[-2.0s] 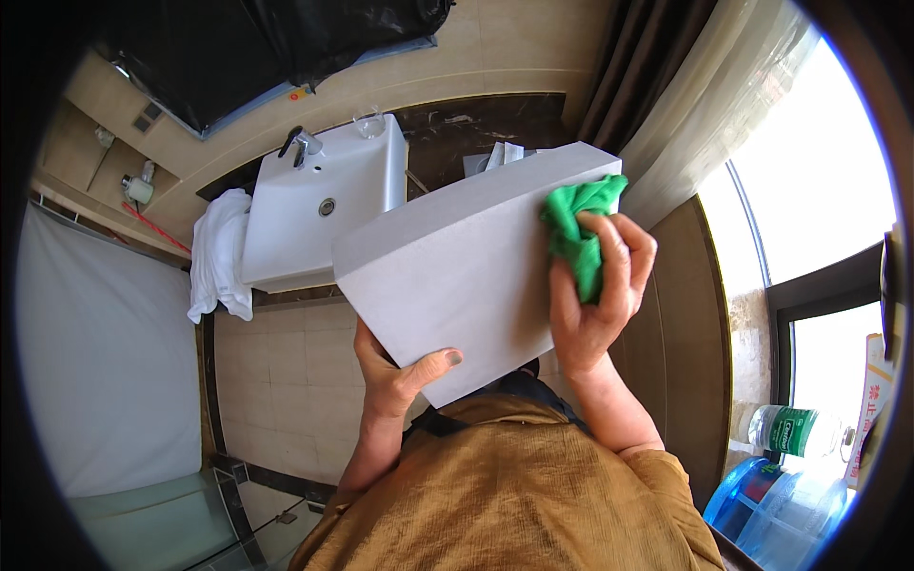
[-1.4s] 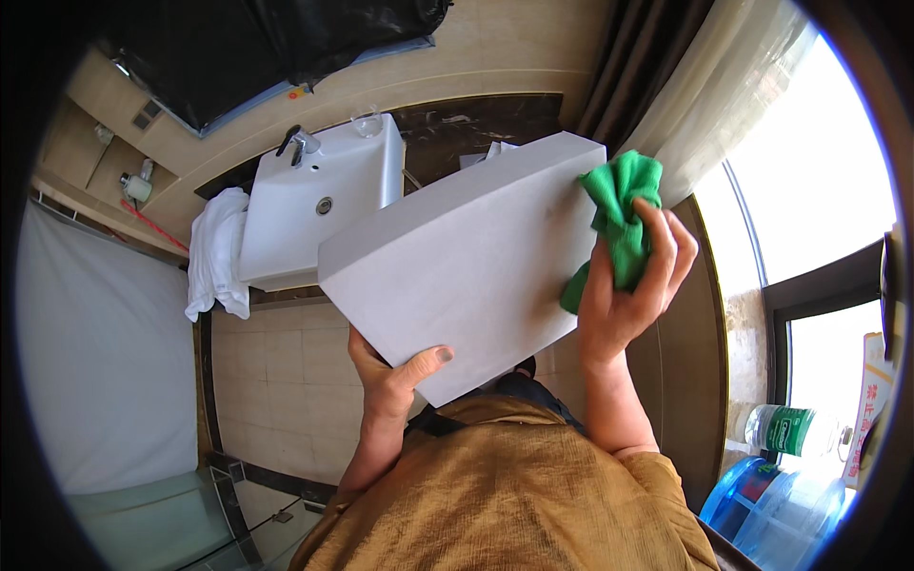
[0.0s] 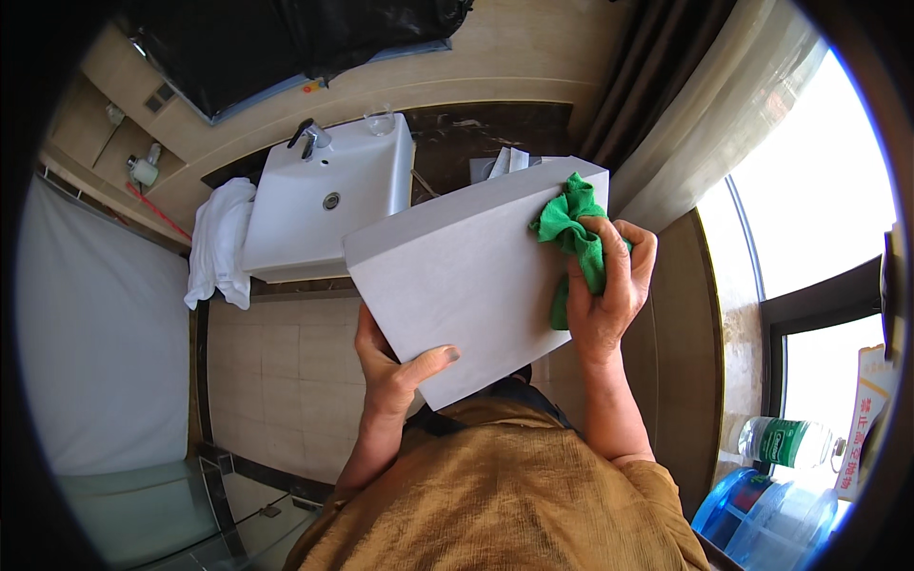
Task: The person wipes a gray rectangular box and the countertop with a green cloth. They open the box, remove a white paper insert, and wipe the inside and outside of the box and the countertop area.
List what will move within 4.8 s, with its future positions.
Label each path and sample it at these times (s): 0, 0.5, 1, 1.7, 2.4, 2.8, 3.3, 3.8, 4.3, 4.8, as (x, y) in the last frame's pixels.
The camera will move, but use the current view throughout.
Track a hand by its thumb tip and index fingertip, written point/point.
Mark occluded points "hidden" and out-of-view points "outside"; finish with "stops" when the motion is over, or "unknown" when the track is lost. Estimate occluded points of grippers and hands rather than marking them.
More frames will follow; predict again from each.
gray rectangular drawer box: (474, 278) (493, 289) (484, 287) (474, 280) (478, 281) (479, 280) (462, 259) (466, 262) (458, 273) (445, 270)
green cloth: (574, 236) (502, 273) (618, 220) (607, 230) (602, 232) (611, 236) (623, 313) (500, 277) (576, 209) (469, 248)
left hand: (451, 350)/(406, 286) (468, 365)/(423, 288) (450, 357)/(421, 299) (444, 363)/(407, 301) (441, 362)/(408, 301) (435, 361)/(405, 304) (407, 354)/(381, 297) (423, 349)/(396, 293) (436, 351)/(395, 297) (420, 342)/(372, 288)
right hand: (573, 261)/(583, 221) (513, 295)/(510, 258) (623, 224)/(642, 194) (559, 240)/(625, 194) (570, 249)/(620, 202) (598, 244)/(628, 208) (622, 312)/(621, 279) (518, 322)/(513, 281) (568, 224)/(587, 188) (476, 299)/(461, 261)

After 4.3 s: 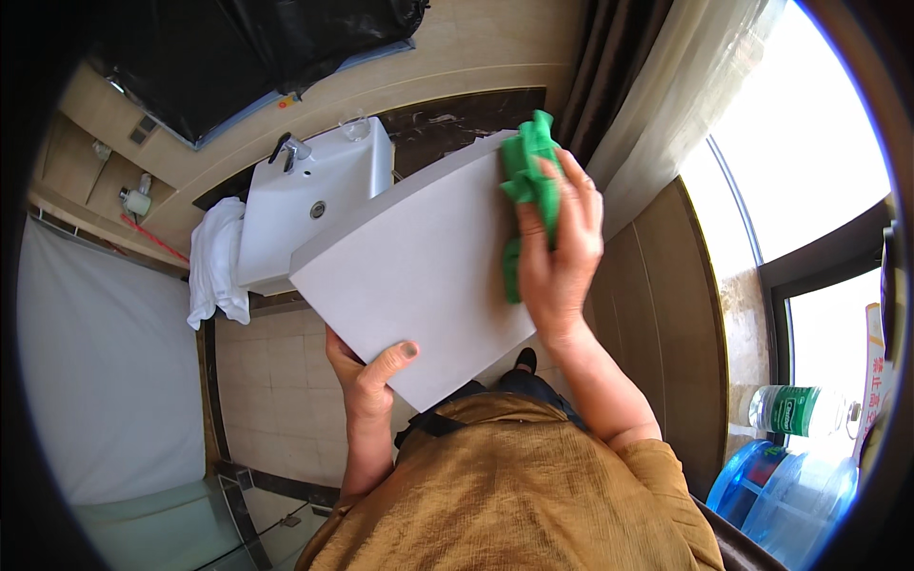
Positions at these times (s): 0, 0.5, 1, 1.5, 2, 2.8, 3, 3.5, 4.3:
gray rectangular drawer box: (426, 264) (413, 263) (422, 255) (400, 262) (393, 234) (399, 261) (412, 266) (454, 324) (456, 322)
green cloth: (530, 186) (430, 238) (480, 200) (519, 216) (406, 343) (515, 340) (493, 403) (473, 242) (427, 406)
left hand: (409, 342)/(368, 293) (393, 334)/(348, 288) (418, 324)/(362, 277) (380, 332)/(342, 291) (351, 301)/(332, 272) (313, 315)/(345, 288) (340, 310)/(383, 291) (377, 321)/(424, 307) (422, 320)/(468, 318)
right hand: (525, 202)/(538, 162) (444, 287)/(420, 251) (477, 247)/(484, 189) (530, 211)/(534, 178) (443, 358)/(418, 330) (540, 382)/(533, 311) (502, 412)/(500, 373) (480, 261)/(486, 190) (455, 397)/(424, 367)

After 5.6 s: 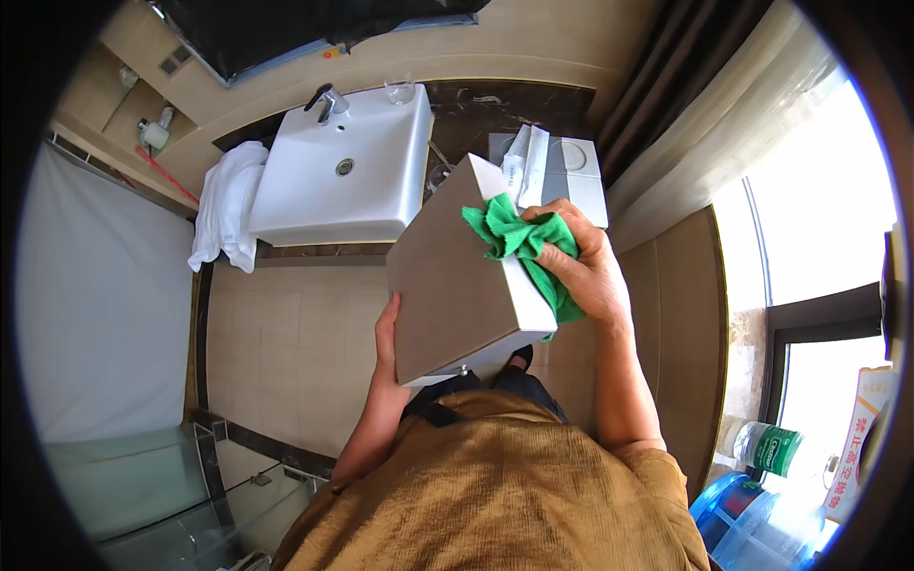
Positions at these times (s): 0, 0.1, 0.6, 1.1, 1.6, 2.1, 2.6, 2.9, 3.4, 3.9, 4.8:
gray rectangular drawer box: (464, 278) (448, 273) (438, 227) (460, 184) (447, 148) (439, 150) (398, 127) (389, 111) (399, 117) (380, 133) (373, 129)
green cloth: (530, 246) (528, 265) (430, 260) (495, 181) (460, 248) (454, 172) (426, 193) (407, 232) (399, 222) (430, 239) (457, 200)
left hand: (396, 292)/(429, 282) (386, 291)/(416, 281) (378, 259)/(416, 246) (390, 218)/(421, 203) (393, 204)/(432, 192) (390, 206)/(418, 183) (411, 188)/(433, 179) (380, 223)/(410, 232) (347, 181)/(371, 175) (337, 184)/(347, 178) (328, 192)/(334, 176)
right hand: (525, 252)/(520, 223) (524, 262)/(517, 237) (467, 275)/(445, 239) (505, 203)/(516, 161) (477, 263)/(462, 234) (465, 192)/(469, 146) (410, 227)/(419, 161) (413, 235)/(409, 185) (420, 223)/(394, 185) (461, 239)/(422, 208) (461, 221)/(467, 171)

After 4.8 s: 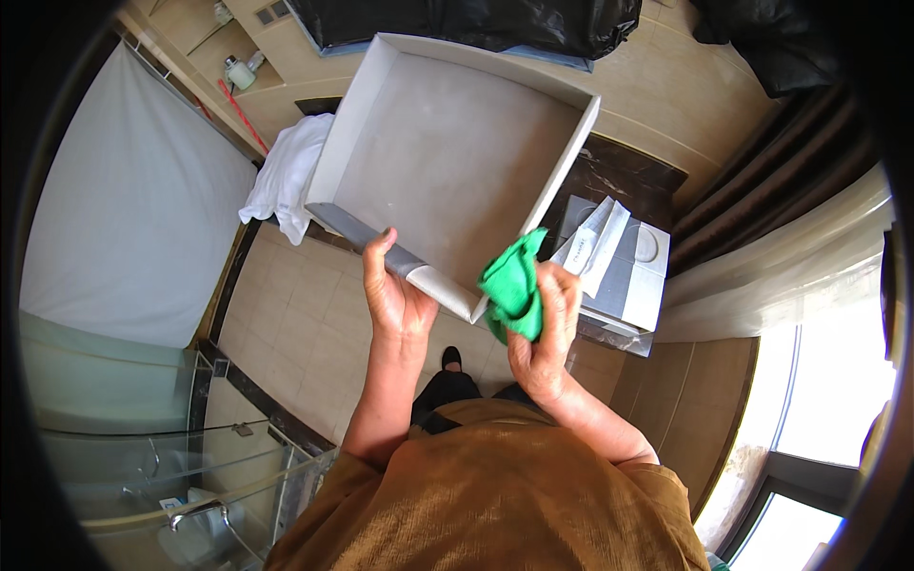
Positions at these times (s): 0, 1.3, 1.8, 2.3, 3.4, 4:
gray rectangular drawer box: (450, 171) (510, 229) (515, 249) (514, 242) (497, 276) (482, 274)
green cloth: (514, 285) (498, 252) (469, 273) (516, 289) (611, 221) (582, 299)
left hand: (384, 229)/(396, 208) (480, 313)/(456, 240) (469, 326)/(459, 255) (480, 302)/(458, 249) (432, 300)/(436, 271) (410, 286)/(416, 270)
right hand: (512, 304)/(534, 261) (500, 247)/(491, 242) (475, 314)/(454, 269) (523, 302)/(517, 273) (606, 250)/(604, 213) (582, 308)/(574, 287)

